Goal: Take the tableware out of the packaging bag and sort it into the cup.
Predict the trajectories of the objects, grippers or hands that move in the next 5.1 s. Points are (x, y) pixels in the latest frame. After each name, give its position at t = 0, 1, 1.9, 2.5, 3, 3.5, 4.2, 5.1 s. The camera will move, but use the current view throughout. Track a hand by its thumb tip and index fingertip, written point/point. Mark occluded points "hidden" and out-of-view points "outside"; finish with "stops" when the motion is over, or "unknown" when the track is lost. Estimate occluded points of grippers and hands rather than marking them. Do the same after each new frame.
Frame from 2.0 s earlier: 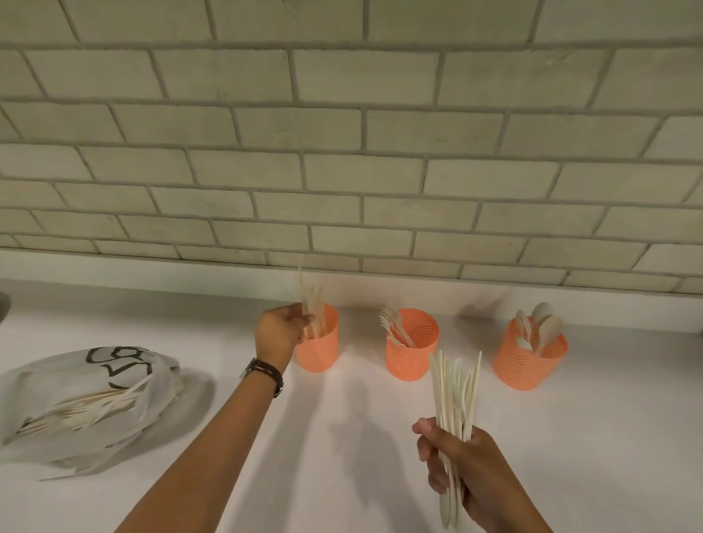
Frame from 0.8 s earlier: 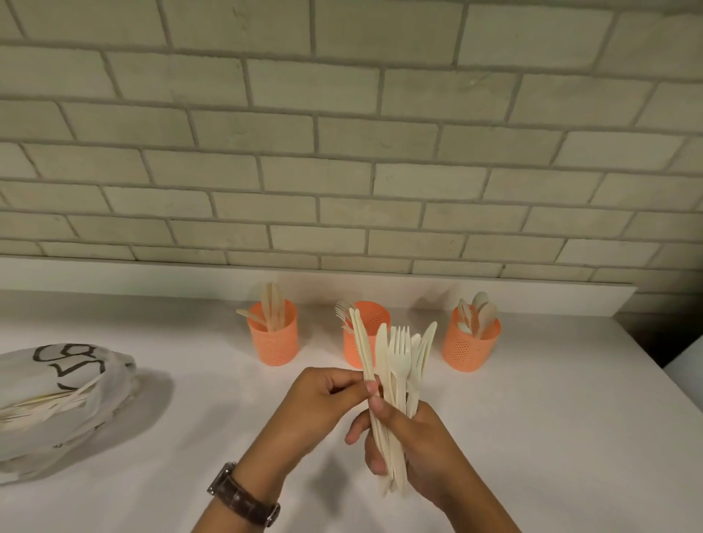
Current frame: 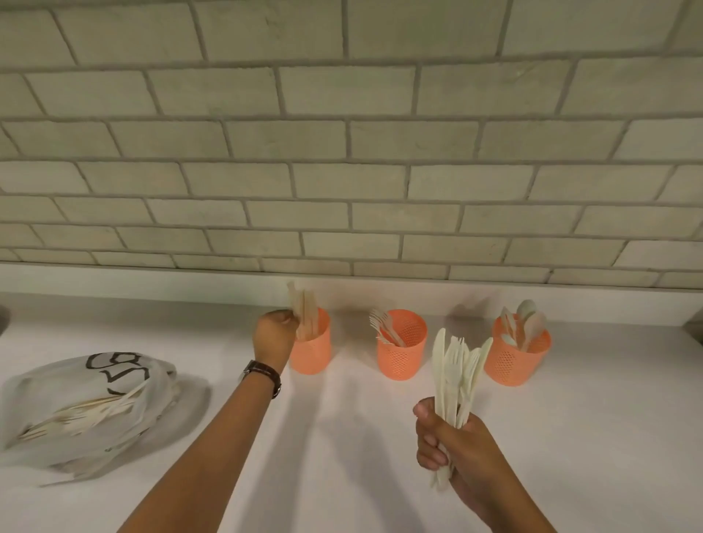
bunch of cream knives and forks: (453, 404) (448, 419) (459, 416) (453, 403) (454, 400) (472, 421) (565, 395) (535, 390)
cream disposable knife: (440, 390) (324, 315) hidden hidden hidden hidden hidden hidden
cream disposable knife: hidden hidden (441, 403) (288, 292) hidden hidden hidden hidden
cream disposable fork: hidden hidden (454, 410) (446, 400) (443, 396) (445, 410) (418, 329) hidden
left hand: (299, 317)/(304, 320) (324, 317)/(327, 310) (445, 396)/(438, 396) (289, 297)/(285, 296) (388, 361)/(388, 358) (454, 411)/(444, 413) (410, 320)/(393, 303) (543, 410)/(540, 405)
right hand: (408, 419)/(418, 425) (420, 409)/(396, 424) (417, 426)/(402, 411) (423, 394)/(402, 418) (402, 419)/(398, 420) (428, 430)/(411, 448) (526, 393)/(533, 426) (501, 425)/(503, 403)

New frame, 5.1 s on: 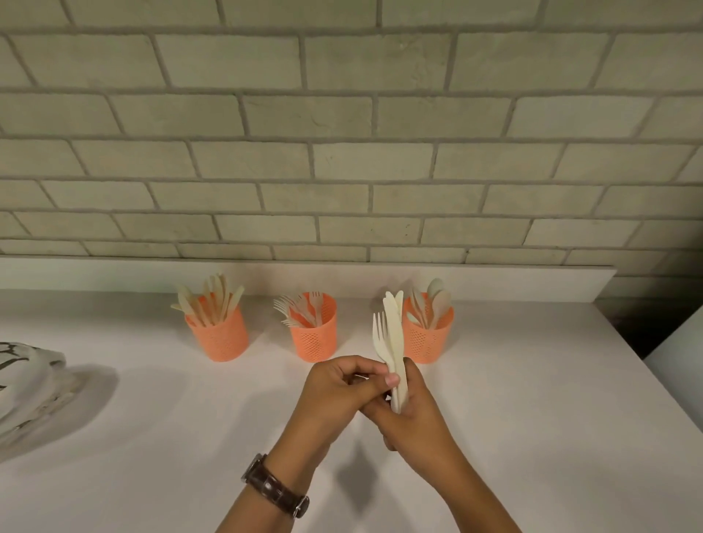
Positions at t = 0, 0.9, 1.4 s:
bunch of cream knives and forks: (395, 360) (424, 349) (328, 341)
cream disposable fork: (389, 368) (318, 310) hidden
left hand: (396, 379)/(393, 375) (310, 304)/(315, 302) (224, 348)/(235, 340)
right hand: (355, 396)/(367, 375) (417, 363)/(400, 359) (318, 362)/(318, 356)

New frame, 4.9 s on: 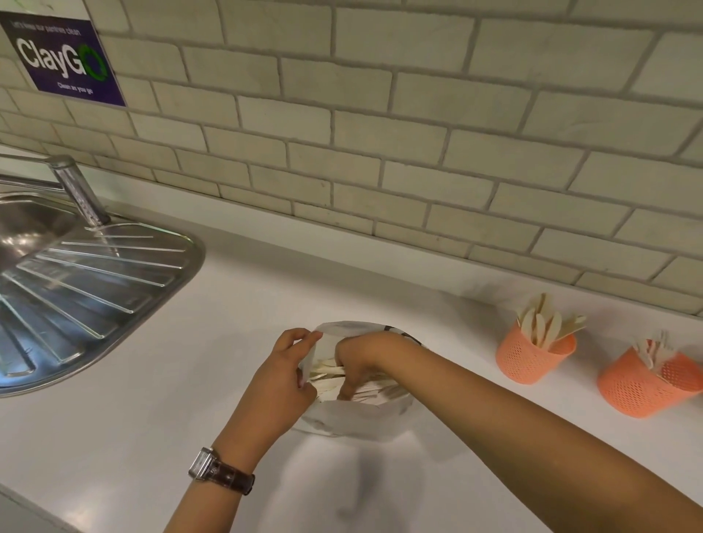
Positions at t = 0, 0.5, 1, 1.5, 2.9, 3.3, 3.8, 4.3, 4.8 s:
bunch of mixed cream cutlery: hidden hidden (350, 383) (370, 365) (392, 336) (583, 408) outside outside outside
white disposable spoon: hidden hidden hidden hidden hidden (547, 383) outside outside outside
left hand: (311, 383)/(324, 328) (310, 383)/(326, 330) (311, 383)/(328, 331) (301, 379)/(314, 328) (309, 367)/(315, 319) (435, 375)/(459, 353) outside outside outside
right hand: (339, 399)/(353, 376) (342, 399)/(357, 384) (343, 389)/(354, 386) (411, 368)/(401, 363) (414, 368)/(408, 349) (556, 421)/(539, 399) outside outside outside

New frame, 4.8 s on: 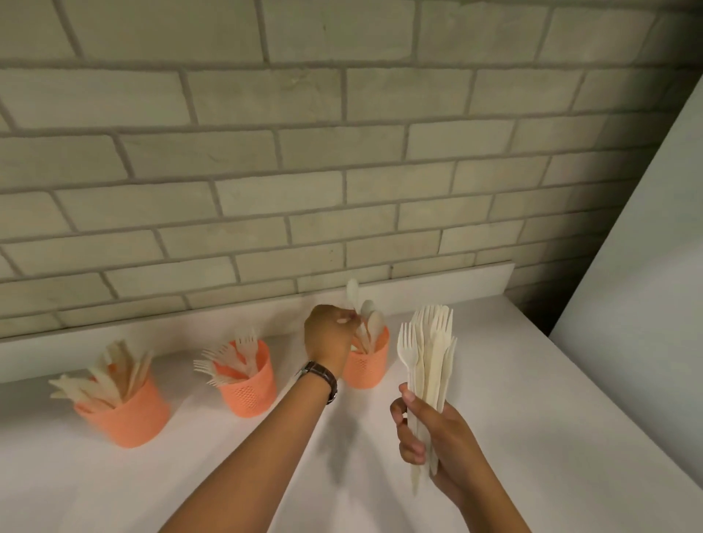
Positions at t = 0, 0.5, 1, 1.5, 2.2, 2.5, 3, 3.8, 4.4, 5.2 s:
bunch of mixed cream cutlery: (428, 390) (386, 395) (350, 397) (338, 389) (297, 410) (259, 405) (241, 406) (248, 409) (230, 426) (266, 408)
cream disposable fork: (412, 390) (367, 403) (208, 327) hidden hidden hidden hidden hidden hidden hidden
cream disposable knife: hidden hidden hidden (325, 409) (246, 417) (67, 385) hidden hidden hidden hidden
cream disposable knife: hidden hidden hidden hidden hidden hidden (228, 405) (229, 415) (205, 443) (78, 368)
left hand: (361, 314)/(356, 314) (369, 394)/(371, 394) (210, 328)/(206, 325) (246, 370)/(245, 362) (242, 426)/(248, 427) (69, 396)/(70, 394) (101, 403)/(87, 400) (231, 438)/(234, 428) (174, 399)/(199, 420) (84, 384)/(85, 373)
right hand: (398, 393)/(396, 394) (355, 409)/(347, 414) (320, 415)/(324, 426) (295, 414)/(312, 424) (276, 411)/(260, 457) (227, 425)/(245, 451) (224, 410)/(215, 442) (222, 418)/(199, 446) (195, 451)/(199, 467) (242, 432)/(262, 451)

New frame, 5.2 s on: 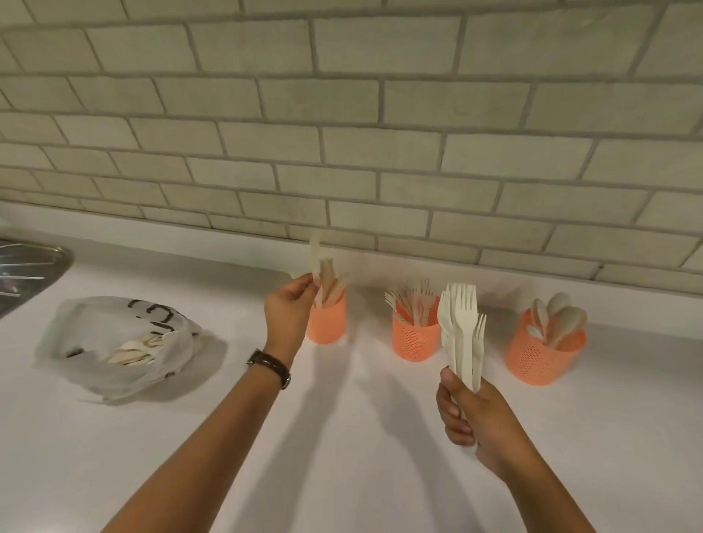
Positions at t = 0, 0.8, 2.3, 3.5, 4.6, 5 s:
bunch of mixed cream cutlery: (464, 357) (485, 362) (522, 339) (466, 365) (462, 376) (503, 384)
pair of cream disposable forks: hidden (483, 354) (471, 319) hidden hidden hidden
cream disposable knife: hidden hidden (506, 331) (414, 337) hidden hidden
cream disposable fork: hidden hidden hidden (460, 352) (437, 361) (414, 307)
cream disposable fork: hidden hidden hidden hidden (456, 378) (495, 386)
cream disposable fork: hidden hidden hidden (482, 367) (481, 376) (522, 383)
left hand: (319, 282)/(319, 275) (471, 361)/(462, 355) (479, 325)/(487, 330) (415, 332)/(416, 329) (451, 369)/(453, 366) (424, 316)/(432, 327)
right hand: (440, 368)/(450, 392) (456, 377)/(460, 390) (503, 347)/(501, 343) (460, 358)/(442, 390) (443, 378)/(441, 378) (494, 381)/(479, 387)

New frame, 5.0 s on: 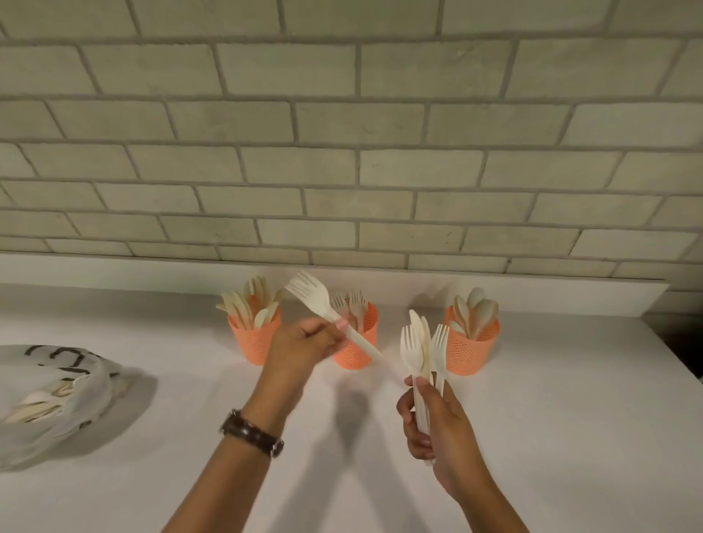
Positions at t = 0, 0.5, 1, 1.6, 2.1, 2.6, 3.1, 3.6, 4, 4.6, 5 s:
translucent plastic packaging bag: (55, 401) (55, 401) (55, 401) (55, 401) (55, 401) (55, 401) (55, 401) (55, 401) (55, 401) outside outside
bunch of mixed cream cutlery: (424, 379) (438, 371) (422, 375) (442, 372) (399, 377) hidden hidden hidden hidden hidden hidden
cream disposable fork: (334, 318) (355, 312) hidden hidden hidden hidden hidden hidden hidden hidden hidden
cream disposable fork: (417, 382) (429, 367) (406, 374) (347, 295) hidden hidden hidden hidden hidden hidden hidden
pair of cream disposable knives: hidden hidden (421, 367) (434, 365) (392, 374) (259, 389) (181, 311) (237, 306) hidden hidden hidden
cream disposable fork: (439, 376) (456, 366) (441, 374) (452, 372) (415, 377) (312, 382) (297, 385) (342, 320) hidden hidden hidden
left hand: (345, 325)/(351, 334) (357, 315)/(349, 316) (402, 361)/(406, 361) (345, 290)/(344, 290) (396, 384)/(407, 378) (269, 395)/(285, 401) (190, 314)/(187, 322) (242, 320)/(236, 329) (127, 352)/(130, 336) outside outside
right hand: (416, 378)/(404, 386) (423, 365)/(412, 366) (404, 372)/(398, 375) (429, 370)/(414, 379) (402, 375)/(383, 387) (291, 383)/(290, 400) (296, 390)/(281, 405) (339, 324)/(332, 333) (349, 334)/(368, 315) outside (67, 406)/(66, 397)

